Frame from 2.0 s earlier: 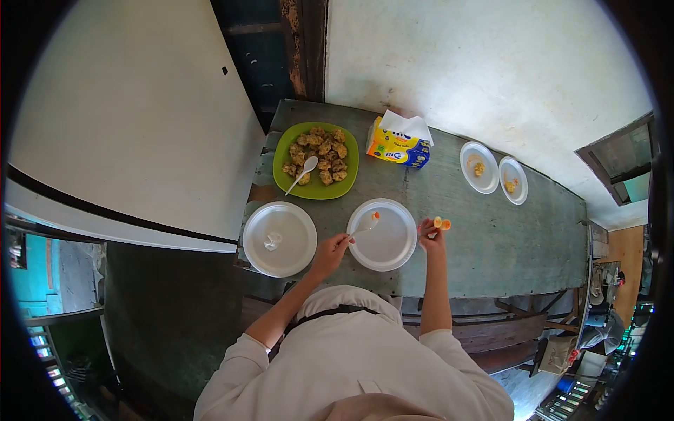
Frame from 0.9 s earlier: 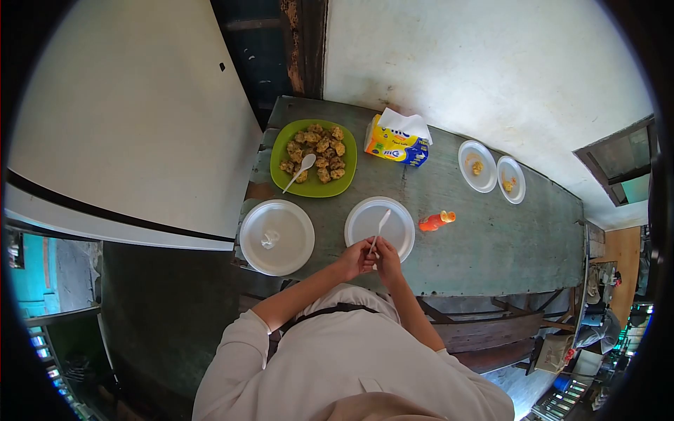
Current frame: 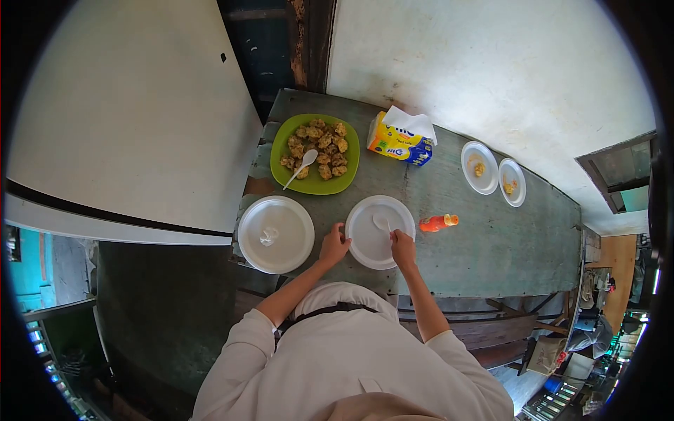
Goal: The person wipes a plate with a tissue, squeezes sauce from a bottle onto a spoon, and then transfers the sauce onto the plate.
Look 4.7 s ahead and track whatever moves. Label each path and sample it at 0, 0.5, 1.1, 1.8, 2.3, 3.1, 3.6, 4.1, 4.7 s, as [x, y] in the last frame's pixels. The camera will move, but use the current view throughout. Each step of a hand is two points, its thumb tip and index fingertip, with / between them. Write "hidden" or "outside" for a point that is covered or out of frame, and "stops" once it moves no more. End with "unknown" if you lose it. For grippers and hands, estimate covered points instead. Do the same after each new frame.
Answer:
white plastic spoon: [384, 225] [384, 225] [384, 226] [386, 225] [391, 223] [385, 228] [395, 228] [388, 242] [390, 244]
white disposable plate: [380, 232] [380, 232] [380, 232] [380, 233] [379, 232] [380, 231] [370, 245] [365, 250] [365, 250]
left hand: [351, 241]/[342, 225] [350, 241]/[343, 227] [350, 240]/[345, 233] [349, 240]/[345, 233] [350, 240]/[346, 233] [350, 240]/[345, 233] [341, 234]/[340, 226] stops
right hand: [392, 232]/[393, 237] [391, 232]/[393, 236] [392, 231]/[396, 236] [393, 229]/[399, 232] [398, 228]/[403, 232] [392, 233]/[398, 237] [406, 233]/[408, 240] [399, 241]/[404, 246] [401, 245]/[406, 250]

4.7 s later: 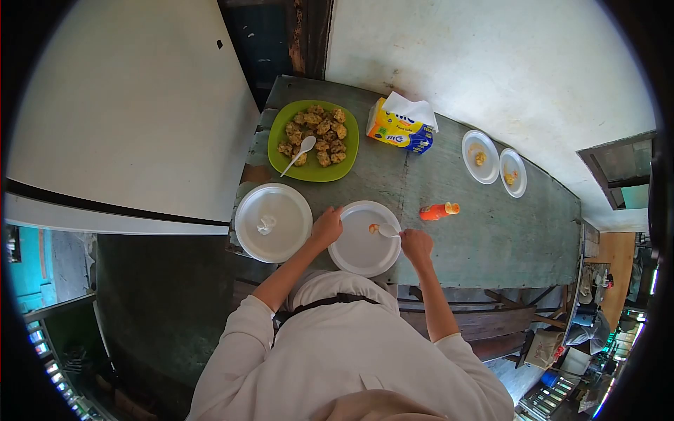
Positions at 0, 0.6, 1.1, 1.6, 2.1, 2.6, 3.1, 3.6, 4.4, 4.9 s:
white plastic spoon: [390, 233] [390, 237] [382, 234] [387, 234] [389, 236] [381, 245] stops
white disposable plate: [364, 238] [352, 235] [353, 233] [357, 233] [352, 231] [354, 233] [355, 233] [354, 234] [353, 234] [362, 236]
left hand: [338, 220]/[340, 208] [362, 204]/[376, 189] [332, 216]/[332, 197] [325, 219]/[327, 204] [338, 202]/[347, 191] [345, 201]/[353, 192] [343, 202]/[352, 194] [344, 202]/[352, 194] [343, 201]/[354, 194] [355, 210]/[366, 194]
right hand: [401, 233]/[406, 239] [400, 237]/[405, 241] [394, 235]/[397, 238] [397, 233]/[402, 237] [401, 236]/[405, 240] [392, 246]/[395, 247] stops

